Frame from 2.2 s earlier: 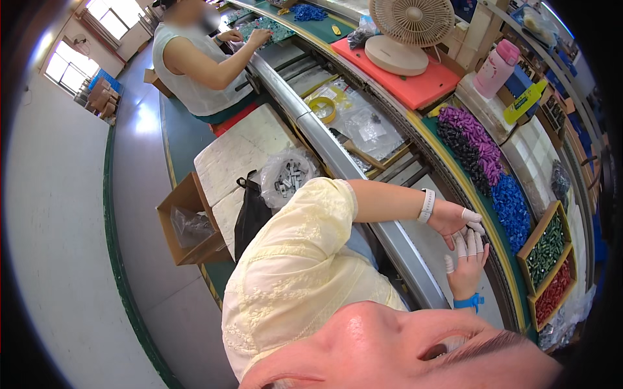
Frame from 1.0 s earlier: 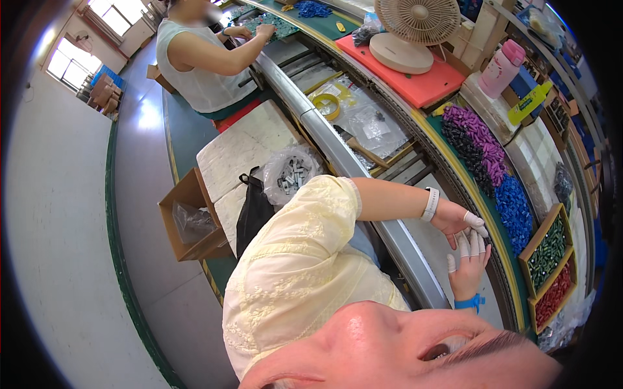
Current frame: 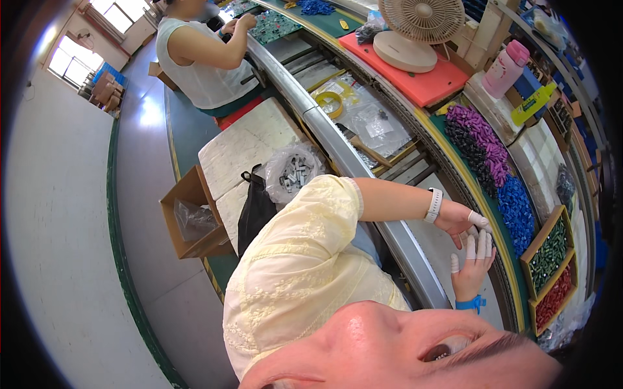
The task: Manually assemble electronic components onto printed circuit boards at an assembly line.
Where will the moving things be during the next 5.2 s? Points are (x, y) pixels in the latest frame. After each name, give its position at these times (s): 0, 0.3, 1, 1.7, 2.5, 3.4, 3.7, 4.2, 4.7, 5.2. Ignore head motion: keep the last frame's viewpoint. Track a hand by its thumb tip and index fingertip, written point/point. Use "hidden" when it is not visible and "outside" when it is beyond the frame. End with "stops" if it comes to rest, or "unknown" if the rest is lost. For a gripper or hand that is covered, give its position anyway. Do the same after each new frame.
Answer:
left hand: (486, 224)/(491, 239) (488, 221)/(492, 232) (487, 220)/(492, 230) (487, 228)/(492, 244) (488, 221)/(494, 229) (477, 220)/(484, 228) (477, 220)/(482, 228) (475, 218)/(481, 225) stops
right hand: (454, 254)/(472, 236) (455, 254)/(474, 237) (455, 255)/(471, 236) (453, 255)/(469, 235) (452, 256)/(467, 238) (446, 254)/(459, 236) (442, 254)/(455, 236) (442, 248)/(455, 234) stops

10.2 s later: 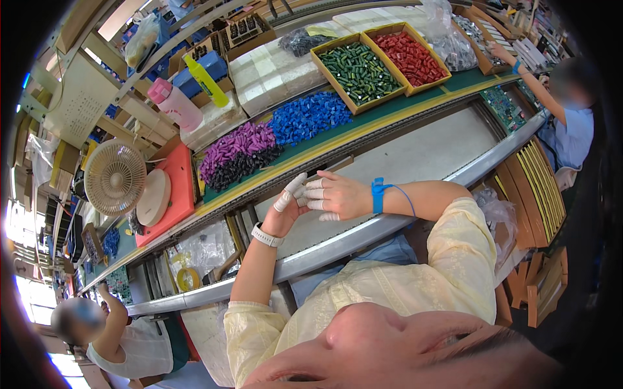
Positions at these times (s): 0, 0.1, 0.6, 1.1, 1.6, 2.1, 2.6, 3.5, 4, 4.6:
left hand: (287, 193)/(305, 176) (288, 192)/(307, 176) (286, 191)/(310, 179) (292, 195)/(317, 180) (293, 198)/(314, 178) (298, 198)/(319, 178) (296, 192)/(320, 180) (294, 194)/(317, 187) (302, 195)/(310, 188) (303, 196)/(308, 187)

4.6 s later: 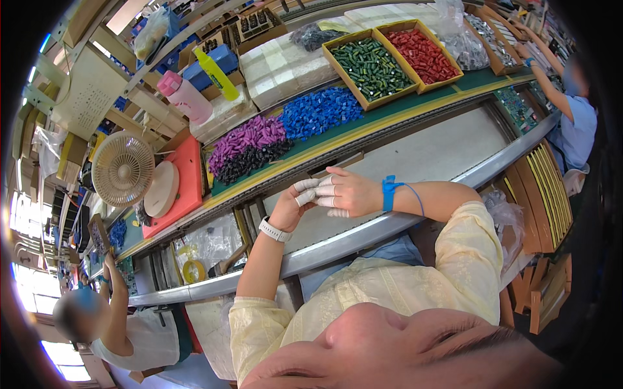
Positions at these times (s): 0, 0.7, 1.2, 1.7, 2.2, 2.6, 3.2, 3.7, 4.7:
left hand: (311, 191)/(317, 182) (309, 189)/(317, 181) (310, 189)/(318, 181) (310, 189)/(318, 181) (310, 190)/(318, 181) (304, 171)/(305, 162) (294, 172)/(292, 157) (257, 258)/(229, 247) (263, 248)/(235, 236)
right hand: (331, 214)/(320, 204) (331, 214)/(321, 203) (331, 213)/(320, 203) (332, 213)/(321, 203) (332, 213)/(319, 203) (328, 218)/(316, 197) (400, 249)/(411, 229) (418, 238)/(427, 222) (396, 234)/(396, 223)

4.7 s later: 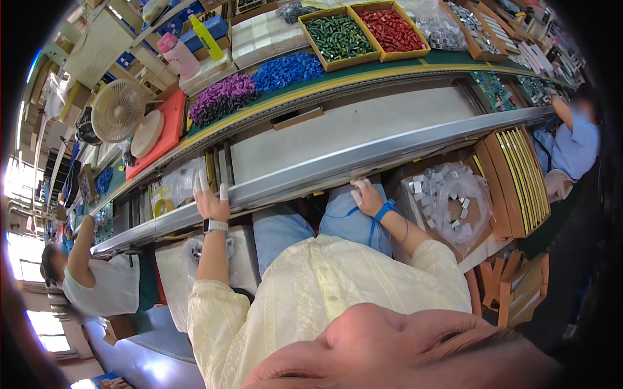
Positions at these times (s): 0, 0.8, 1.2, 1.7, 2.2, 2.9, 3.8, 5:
green printed circuit board panel: (103, 224) (103, 224) (103, 224) (103, 224) (103, 224) (103, 224) (103, 224) (142, 205)
left hand: (223, 185)/(200, 171) (226, 179)/(203, 165) (229, 182)/(205, 167) (231, 184)/(209, 168) (232, 183)/(209, 167) (233, 184)/(211, 167) (234, 180)/(212, 165) (146, 209)/(139, 206)
right hand: (352, 192)/(353, 182) (371, 211)/(369, 219) (295, 229)/(292, 221) (256, 234)/(254, 227) (268, 231)/(272, 228) (257, 228)/(254, 222) (253, 232)/(257, 240) (297, 144)/(293, 141)

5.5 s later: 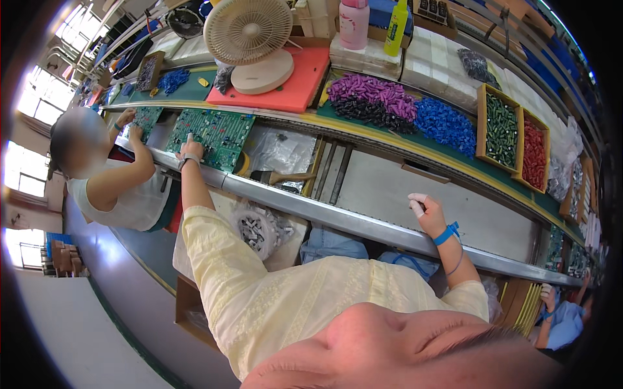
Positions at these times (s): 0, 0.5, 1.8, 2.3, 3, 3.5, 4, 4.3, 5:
green printed circuit board panel: (210, 138) (226, 140) (361, 174) stops
small black capacitor: hidden hidden hidden (398, 121) (382, 183) stops
small red capacitor: hidden hidden (524, 166) (524, 164) (509, 158) (458, 194) (437, 203) (432, 207) (418, 218)
left hand: (197, 145)/(189, 135) (202, 146)/(197, 135) (361, 146)/(366, 135) (394, 126)/(394, 118) (374, 184)/(380, 179) (375, 183)/(381, 182) (373, 187)/(383, 185) (370, 146)/(377, 139) (362, 83)/(359, 84)
right hand: (412, 203)/(410, 198) (422, 194)/(421, 187) (520, 168)/(524, 163) (520, 166)/(523, 160) (507, 161)/(510, 151) (458, 199)/(457, 186) (437, 209)/(434, 198) (432, 210)/(429, 197) (419, 225)/(417, 212)

